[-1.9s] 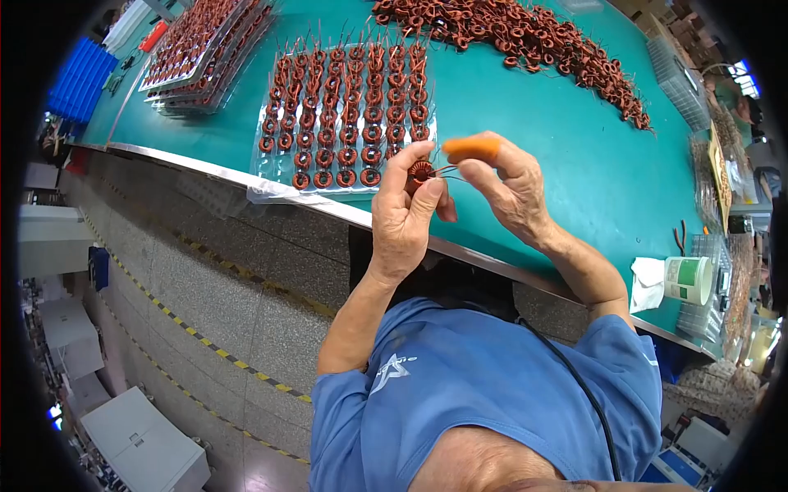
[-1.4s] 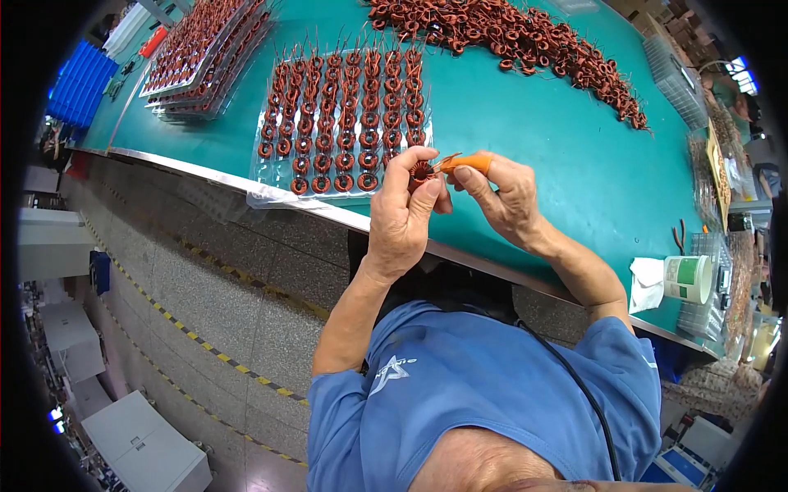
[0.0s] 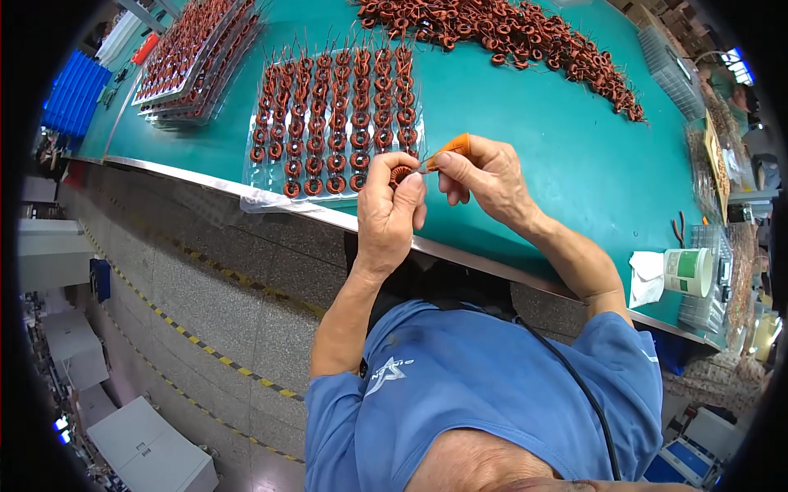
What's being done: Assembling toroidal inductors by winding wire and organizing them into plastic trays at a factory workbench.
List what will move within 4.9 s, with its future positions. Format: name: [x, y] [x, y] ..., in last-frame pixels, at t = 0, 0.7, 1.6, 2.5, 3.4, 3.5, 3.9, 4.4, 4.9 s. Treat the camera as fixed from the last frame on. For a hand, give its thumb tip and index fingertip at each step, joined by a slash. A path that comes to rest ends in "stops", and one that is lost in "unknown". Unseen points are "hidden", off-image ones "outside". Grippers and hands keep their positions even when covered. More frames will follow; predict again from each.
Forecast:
copper-wound toroidal inductor: [401, 177] [400, 172] [416, 198] [418, 194] [262, 174] [264, 173] [276, 172] stops
left hand: [417, 177]/[416, 168] [413, 163]/[407, 162] [431, 221]/[423, 193] [425, 194]/[426, 185] [257, 171]/[255, 167] [260, 169]/[258, 164] [269, 166]/[264, 158] [372, 333]/[502, 345] [357, 375]/[406, 410]
right hand: [441, 156]/[432, 163] [444, 147]/[438, 172] [430, 183]/[437, 193] [431, 178]/[438, 175] [469, 111]/[463, 125] [469, 111]/[463, 125] [467, 116]/[462, 127] [459, 119]/[456, 131] [457, 120]/[455, 132]

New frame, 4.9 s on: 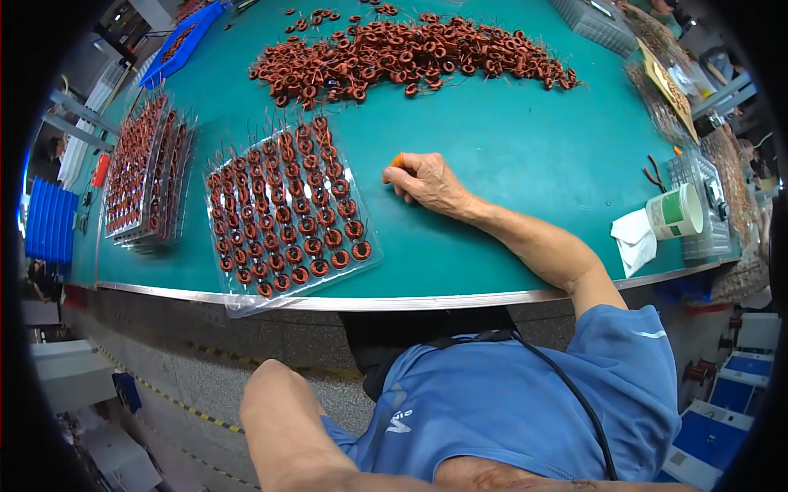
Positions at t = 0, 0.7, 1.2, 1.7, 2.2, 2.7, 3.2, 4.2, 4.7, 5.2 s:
copper-wound toroidal inductor: hidden hidden hidden hidden hidden [414, 44] [370, 221] [342, 250] [338, 249] [345, 252]
left hand: [312, 468]/outside [295, 450]/[283, 461] [278, 470]/[266, 476] [291, 373]/[287, 358] [319, 337]/[322, 326] [360, 292]/[355, 265] [377, 224]/[377, 201] [350, 244]/[349, 231] [340, 248]/[343, 234] [354, 255]/[346, 235]
right hand: [387, 173]/[391, 184] [389, 171]/[392, 180] [390, 179]/[395, 189] [405, 94]/[406, 93] [374, 60]/[380, 52] [409, 28]/[403, 30] [383, 179]/[370, 173] [373, 211]/[362, 201] [372, 187]/[358, 202] [376, 223]/[366, 227]

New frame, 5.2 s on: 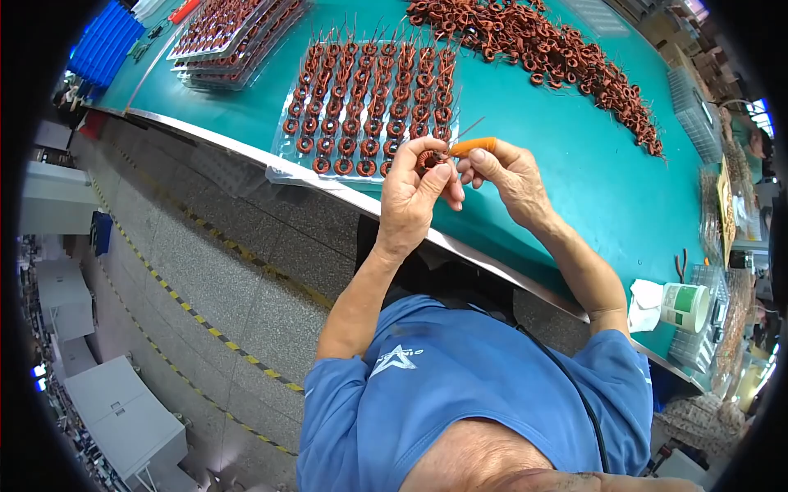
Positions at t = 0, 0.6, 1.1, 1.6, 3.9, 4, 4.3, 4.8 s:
copper-wound toroidal inductor: [432, 161] [427, 170] [436, 176] [451, 162] [290, 141] stops
left hand: [445, 165]/[444, 146] [434, 167]/[445, 169] [444, 172]/[455, 166] [460, 170]/[456, 145] [283, 139]/[280, 135] [283, 140]/[279, 135] [263, 157]/[259, 144] [287, 188]/[289, 178]
right hand: [474, 152]/[457, 152] [476, 147]/[463, 142] [480, 156]/[469, 152] [481, 149]/[473, 157] [527, 80]/[522, 79] [523, 75]/[520, 73] [483, 59]/[489, 42] [552, 63]/[550, 53]

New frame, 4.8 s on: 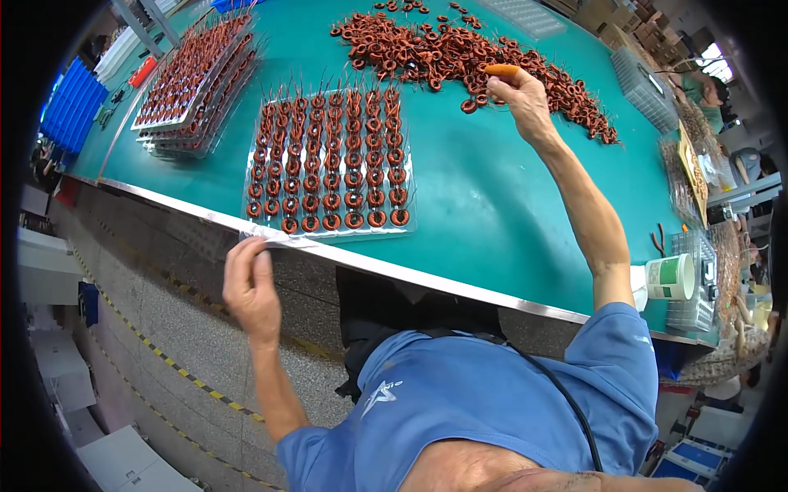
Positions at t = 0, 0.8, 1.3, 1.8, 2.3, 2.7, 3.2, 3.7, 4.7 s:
copper-wound toroidal inductor: [469, 106] [455, 233] [470, 249] [462, 259] [446, 265] [429, 262] [426, 269] [441, 273] [438, 290]
left hand: [259, 253]/[259, 243] [463, 237]/[466, 221] [482, 264]/[478, 240] [479, 267]/[477, 246] [463, 264]/[461, 258] [440, 266]/[445, 246] [442, 272]/[436, 254] [446, 276]/[452, 268] [451, 308]/[449, 282]
right hand: [491, 80]/[487, 70] [476, 210]/[464, 191] [491, 246]/[493, 241] [507, 246]/[494, 243] [483, 266]/[482, 256] [481, 251]/[463, 239] [468, 255]/[454, 260] [468, 264]/[462, 258] [463, 272]/[457, 282]

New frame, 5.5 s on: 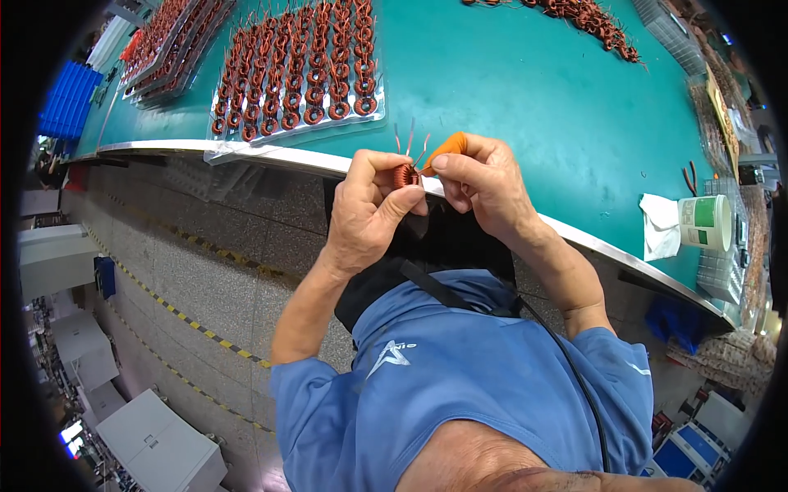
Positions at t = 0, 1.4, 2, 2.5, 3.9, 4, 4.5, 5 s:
copper-wound toroidal inductor: [405, 177] [373, 175] [223, 137] stops
copper-wound toroidal inductor: hidden hidden hidden hidden [383, 164] [395, 168] [403, 156] [385, 143]
left hand: [416, 184]/[407, 166] [376, 174]/[389, 158] [223, 136]/[220, 131] [224, 141]/[221, 137] [394, 168]/[400, 148] [404, 176]/[409, 155] [400, 150]/[422, 152] [372, 138]/[398, 134]
right hand: [437, 161]/[433, 170] [450, 145]/[445, 124] [470, 157]/[463, 149] [475, 119]/[467, 104] [431, 156]/[426, 106] [423, 146]/[418, 118] [437, 165]/[433, 151] [428, 124]/[416, 129]

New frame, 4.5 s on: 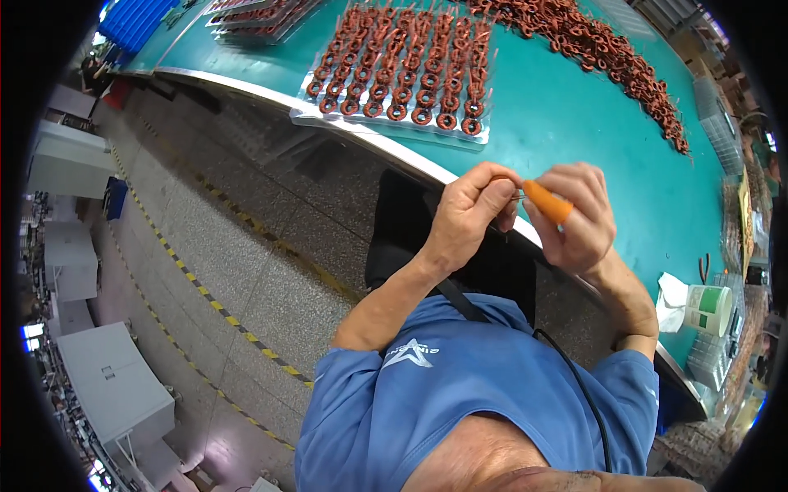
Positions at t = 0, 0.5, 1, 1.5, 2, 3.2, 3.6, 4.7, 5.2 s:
copper-wound toroidal inductor: [505, 184] [496, 168] [471, 148] [487, 165] [483, 175] [487, 180] [483, 173] [504, 163] [396, 140]
left hand: [505, 179]/[518, 186] [489, 160]/[506, 164] [488, 153]/[491, 133] [505, 177]/[502, 158] [488, 175]/[501, 177] [497, 176]/[501, 175] [496, 173]/[496, 159] [517, 173]/[513, 152] [402, 133]/[412, 130]
right hand: [530, 201]/[536, 190] [537, 166]/[523, 166] [517, 170]/[509, 156] [546, 142]/[523, 162] [534, 165]/[520, 142] [528, 161]/[511, 153] [544, 142]/[520, 144] [540, 160]/[538, 166] [554, 139]/[536, 151]

